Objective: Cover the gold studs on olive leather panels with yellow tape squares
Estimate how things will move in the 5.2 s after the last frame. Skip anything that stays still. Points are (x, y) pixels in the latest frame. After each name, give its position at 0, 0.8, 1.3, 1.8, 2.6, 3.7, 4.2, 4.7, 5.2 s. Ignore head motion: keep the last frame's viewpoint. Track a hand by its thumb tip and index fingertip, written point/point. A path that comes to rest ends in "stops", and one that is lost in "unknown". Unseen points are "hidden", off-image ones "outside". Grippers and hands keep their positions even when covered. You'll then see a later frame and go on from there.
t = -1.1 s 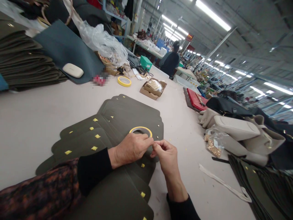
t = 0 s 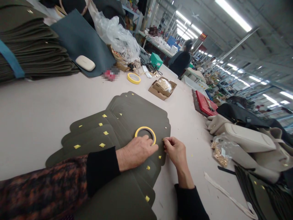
yellow tape square: (163, 140) (163, 138) (161, 153) (161, 153) (161, 153) (161, 153) hidden hidden hidden
yellow tape square: hidden hidden hidden hidden (163, 146) (163, 143) (162, 156) (160, 156) (159, 160)
left hand: (149, 149)/(151, 152) (155, 149)/(153, 151) (158, 149)/(165, 144) (157, 149)/(157, 150) (150, 151)/(151, 153) (152, 152)/(152, 154) (153, 146)/(153, 147) (156, 146)/(155, 147) (157, 149)/(167, 139)
right hand: (164, 139)/(163, 142) (165, 138)/(163, 140) (165, 152)/(162, 147) (163, 154)/(159, 153) (165, 145)/(163, 149) (165, 144)/(162, 145) (164, 156)/(160, 157) (163, 156)/(162, 161) (166, 152)/(162, 146)

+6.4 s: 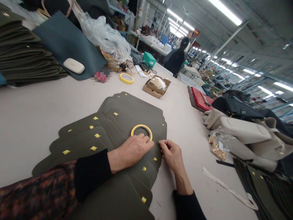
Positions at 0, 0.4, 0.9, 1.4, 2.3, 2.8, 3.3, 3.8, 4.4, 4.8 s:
yellow tape roll: (141, 134) (141, 134) (140, 135) (144, 135) (144, 135) (142, 135) (141, 135) (141, 128) (141, 128) (145, 130)
yellow tape square: (160, 142) (160, 141) (159, 142) (156, 150) (157, 150) (157, 150) (157, 150) (157, 150) hidden hidden
left hand: (146, 147)/(147, 149) (145, 146)/(146, 149) (149, 147)/(148, 149) (150, 146)/(152, 148) (152, 146)/(151, 149) (146, 147)/(147, 150) (145, 147)/(147, 150) (147, 140)/(149, 141) (151, 138)/(150, 138) (152, 137)/(161, 132)
right hand: (161, 141)/(159, 146) (160, 141)/(158, 143) (162, 145)/(159, 144) (159, 148)/(157, 150) (159, 149)/(156, 149) (164, 140)/(164, 143) (164, 140)/(165, 136) (163, 139)/(160, 141) (162, 142)/(160, 145) (166, 143)/(162, 140)

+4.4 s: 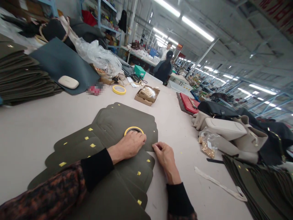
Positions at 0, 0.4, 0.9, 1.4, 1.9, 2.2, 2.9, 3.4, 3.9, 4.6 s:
yellow tape roll: (134, 134) (137, 136) (140, 136) (141, 137) (137, 138) (136, 137) (138, 134) (138, 135) (139, 135) (134, 132)
yellow tape square: hidden hidden hidden (157, 142) (152, 140) (153, 140) (151, 152) hidden hidden hidden
yellow tape square: hidden hidden hidden hidden hidden hidden hidden hidden (151, 140) (148, 147)
left hand: (144, 143)/(143, 143) (144, 142)/(151, 136) (145, 145)/(149, 142) (147, 146)/(147, 149) (142, 148)/(143, 150) (140, 148)/(142, 150) (143, 143)/(146, 144) (144, 146)/(149, 140) (145, 143)/(145, 147) (140, 142)/(141, 143)
right hand: (154, 147)/(153, 149) (157, 146)/(154, 144) (151, 146)/(148, 147) (156, 141)/(156, 144) (153, 140)/(151, 142) (157, 141)/(155, 141) (153, 149)/(151, 153) (149, 145)/(145, 145) (152, 141)/(152, 144) (150, 147)/(149, 149)

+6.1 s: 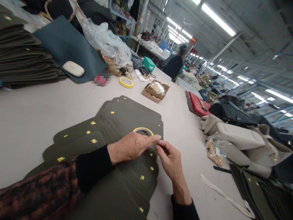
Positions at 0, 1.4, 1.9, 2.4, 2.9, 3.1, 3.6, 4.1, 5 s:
yellow tape roll: (143, 135) (141, 134) (140, 135) (141, 131) (142, 133) (143, 132) (144, 134) (142, 134) (141, 127)
yellow tape square: hidden (155, 138) (154, 138) (154, 147) stops
left hand: (149, 146)/(156, 140) (145, 146)/(147, 148) (147, 146)/(147, 147) (147, 142)/(148, 145) (149, 144)/(156, 135) (149, 143)/(151, 143) (149, 145)/(149, 148) (146, 146)/(147, 149) (145, 137)/(147, 139)
right hand: (158, 147)/(155, 144) (157, 137)/(155, 140) (157, 140)/(154, 140) (156, 146)/(153, 148) (155, 144)/(151, 143) (156, 144)/(152, 144) (163, 138)/(163, 141) (159, 138)/(157, 140) (159, 139)/(157, 140)

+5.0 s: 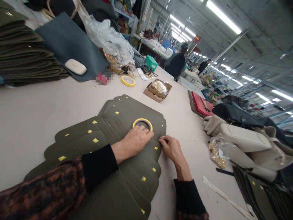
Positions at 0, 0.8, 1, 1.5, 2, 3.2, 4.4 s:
yellow tape roll: (142, 126) (146, 131) (146, 132) (145, 131) (142, 131) (145, 131) (145, 131)
left hand: (147, 138)/(149, 140) (151, 140)/(159, 135) (150, 141)/(157, 135) (153, 140)/(152, 144) (148, 143)/(148, 145) (149, 142)/(150, 142) (152, 140)/(152, 144)
right hand: (161, 140)/(158, 140) (160, 144)/(158, 139) (157, 143)/(154, 142) (159, 140)/(158, 143) (161, 138)/(160, 140) (158, 143)/(157, 148) (159, 140)/(157, 140)

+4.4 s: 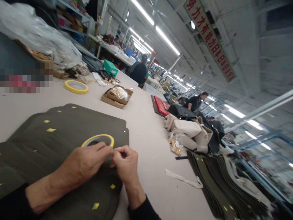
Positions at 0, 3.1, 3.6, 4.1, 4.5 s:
yellow tape roll: (98, 145) hidden hidden (116, 141) (109, 140)

